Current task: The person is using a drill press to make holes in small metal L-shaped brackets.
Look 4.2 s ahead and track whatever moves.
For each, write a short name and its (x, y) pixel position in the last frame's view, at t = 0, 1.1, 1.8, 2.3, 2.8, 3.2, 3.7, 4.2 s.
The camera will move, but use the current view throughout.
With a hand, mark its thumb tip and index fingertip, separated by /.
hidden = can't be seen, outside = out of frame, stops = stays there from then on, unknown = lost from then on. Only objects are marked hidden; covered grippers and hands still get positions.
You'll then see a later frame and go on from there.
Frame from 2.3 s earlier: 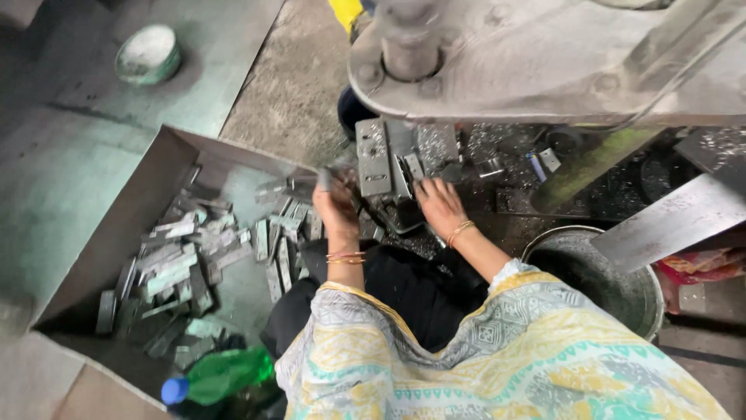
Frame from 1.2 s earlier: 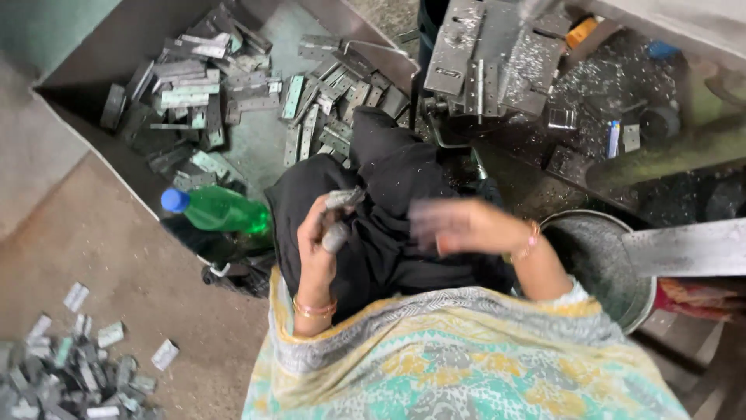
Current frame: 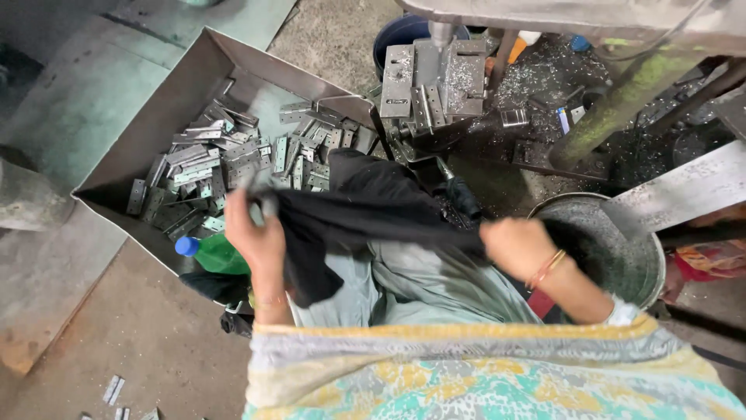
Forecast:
black cloth: (367, 216) (388, 177) (409, 249) (388, 251) (348, 242) (382, 229) (378, 240) (377, 245)
left hand: (262, 202)/(245, 179) (178, 214)/(159, 178) (243, 288)/(236, 240) (278, 257)/(253, 225) (54, 313)/outside (109, 316)/(50, 265) (255, 183)/(235, 158) (296, 268)/(284, 259)
right hand: (491, 238)/(495, 238) (574, 115)/(576, 109) outside/(658, 391) (431, 212)/(424, 185) (395, 198)/(393, 167) (362, 274)/(346, 259) (374, 316)/(359, 313) (389, 287)/(374, 287)

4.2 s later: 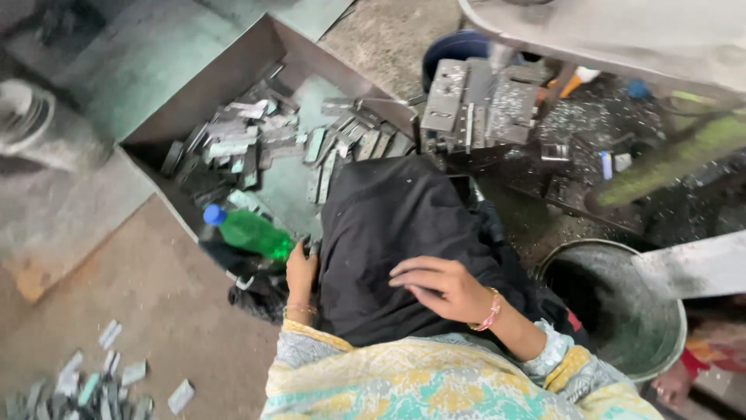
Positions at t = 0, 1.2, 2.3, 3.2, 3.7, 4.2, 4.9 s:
black cloth: (396, 245) (467, 232) stops
metal hinge bracket: (472, 126) (472, 126) (489, 105) (490, 97) (490, 93) (492, 90) (496, 84)
drill press lever with black wrapped grip: (488, 218) (501, 210) (503, 218) (500, 218) (498, 232) stops
left hand: (313, 249)/(303, 238) (471, 115)/(472, 96) (479, 125)/(477, 120) (476, 130)/(475, 121) (476, 127)/(476, 118) (475, 116)/(473, 117) (483, 109)/(483, 98)
right hand: (411, 291)/(396, 288) (494, 230)/(506, 194) (491, 228)/(514, 209) (490, 228)/(511, 208) (488, 239)/(508, 213) (486, 245)/(504, 219) (488, 247)/(506, 217)

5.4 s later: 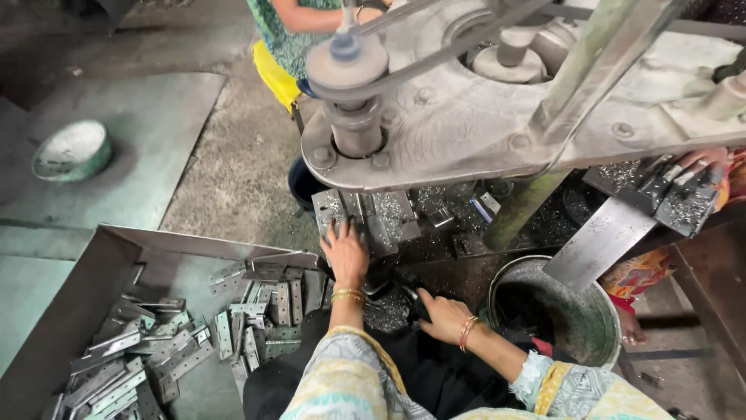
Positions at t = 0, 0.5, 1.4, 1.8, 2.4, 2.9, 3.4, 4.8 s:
metal hinge bracket: hidden hidden hidden (283, 288) (260, 275) (361, 252) (366, 250) (342, 240)
drill press lever with black wrapped grip: (422, 307) (413, 313) (415, 307) (414, 308) (407, 305) stops
left hand: (364, 233)/(353, 219) (232, 305)/(221, 299) (293, 293)/(274, 282) (291, 302)/(267, 283) (268, 277)/(242, 263) (350, 253)/(338, 226) (372, 272)/(357, 253) outside/(138, 371)
right hand: (423, 324)/(423, 287) (411, 329)/(409, 292) (411, 323)/(411, 285) (413, 325)/(411, 287) (405, 324)/(405, 287) stops

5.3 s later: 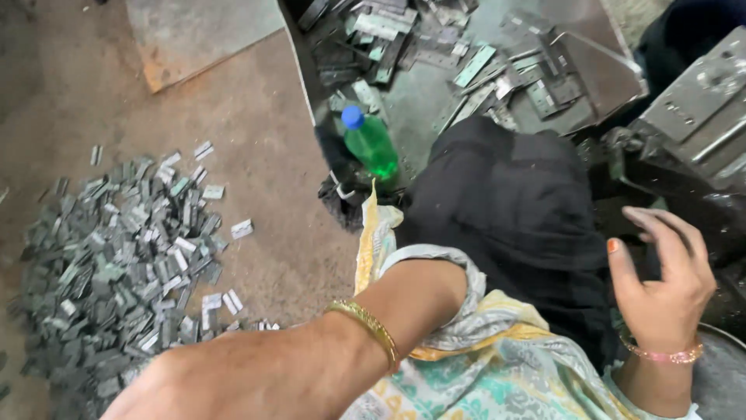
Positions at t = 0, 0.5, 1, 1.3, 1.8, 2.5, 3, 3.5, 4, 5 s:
metal hinge bracket: (723, 140) (723, 140) (723, 140) (723, 140) (723, 140) (723, 140) (723, 140) (695, 153) (675, 158) (674, 154)
drill press lever with black wrapped grip: (653, 251) (653, 251) (653, 251) (653, 251) (653, 251) (653, 251) (678, 281) (657, 266) (638, 272) (730, 235)
left hand: (203, 364)/(168, 407) (205, 291)/(175, 319) (272, 179)/(266, 180) (278, 167)/(278, 163) (279, 146)/(289, 137) (265, 142)/(314, 105) (668, 134)/(694, 106) (656, 179)/(645, 164) (655, 176)/(634, 163) (642, 177)/(639, 166)
right hand: (612, 242)/(634, 217) (635, 399)/(565, 360) (646, 380)/(548, 349) (654, 370)/(544, 340) (612, 313)/(520, 292) (651, 287)/(593, 275) (649, 291)/(657, 281) (630, 281)/(674, 259) (611, 291)/(655, 266) (585, 261)/(598, 248)

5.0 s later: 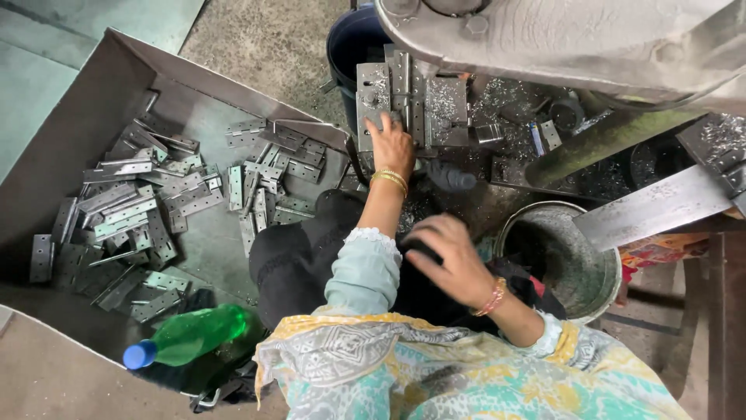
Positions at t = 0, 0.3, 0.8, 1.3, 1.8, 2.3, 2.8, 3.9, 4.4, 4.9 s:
metal hinge bracket: (407, 118) (409, 119) (408, 116) (414, 117) (416, 111) (411, 103) (409, 101) (410, 89) stops
drill press lever with black wrapped grip: (452, 178) (452, 178) (452, 178) (452, 178) (458, 229) (453, 221) (450, 217) (447, 232) (446, 233) (444, 222)
left hand: (405, 145)/(398, 137) (406, 146)/(398, 136) (405, 146)/(400, 138) (405, 145)/(399, 145) (417, 138)/(403, 129) (403, 134)/(399, 124) (402, 130)/(398, 125) (400, 126)/(397, 105) (400, 119)/(398, 104) (401, 132)/(396, 117)
right hand: (411, 255)/(411, 239) (414, 229)/(417, 219) (406, 227)/(412, 214) (448, 182)/(449, 161) (459, 251)/(470, 219) (454, 240)/(466, 209) (451, 240)/(465, 208) (442, 247)/(455, 228) (439, 250)/(453, 231) (439, 236)/(457, 221)

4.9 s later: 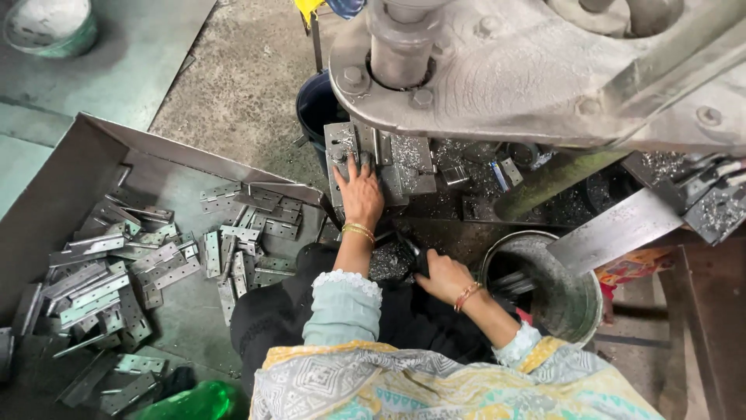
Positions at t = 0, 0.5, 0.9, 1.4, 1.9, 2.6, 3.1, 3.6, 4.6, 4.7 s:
metal hinge bracket: (378, 147) (381, 174) (384, 175) (363, 173) (392, 172) (384, 168) (382, 165) (376, 151) (375, 146) (375, 145)
drill press lever with black wrapped grip: (422, 264) (422, 258) (422, 257) (435, 254) (433, 260) (424, 249) (424, 270) (421, 270) (417, 262) (418, 265)
left hand: (373, 183)/(369, 169) (386, 210)/(376, 196) (377, 203)/(376, 198) (363, 181)/(357, 180) (356, 180)/(351, 165) (388, 189)/(377, 179) (380, 191)/(375, 177) (370, 184)/(368, 169) stops
right hand: (418, 278)/(434, 262) (419, 273)/(434, 257) (420, 272)/(436, 258) (425, 232)/(436, 226) (417, 186)/(422, 178) (419, 263)/(424, 226) (424, 288)/(426, 248) (426, 287)/(423, 250) (420, 278)/(420, 240) (421, 282)/(420, 243)

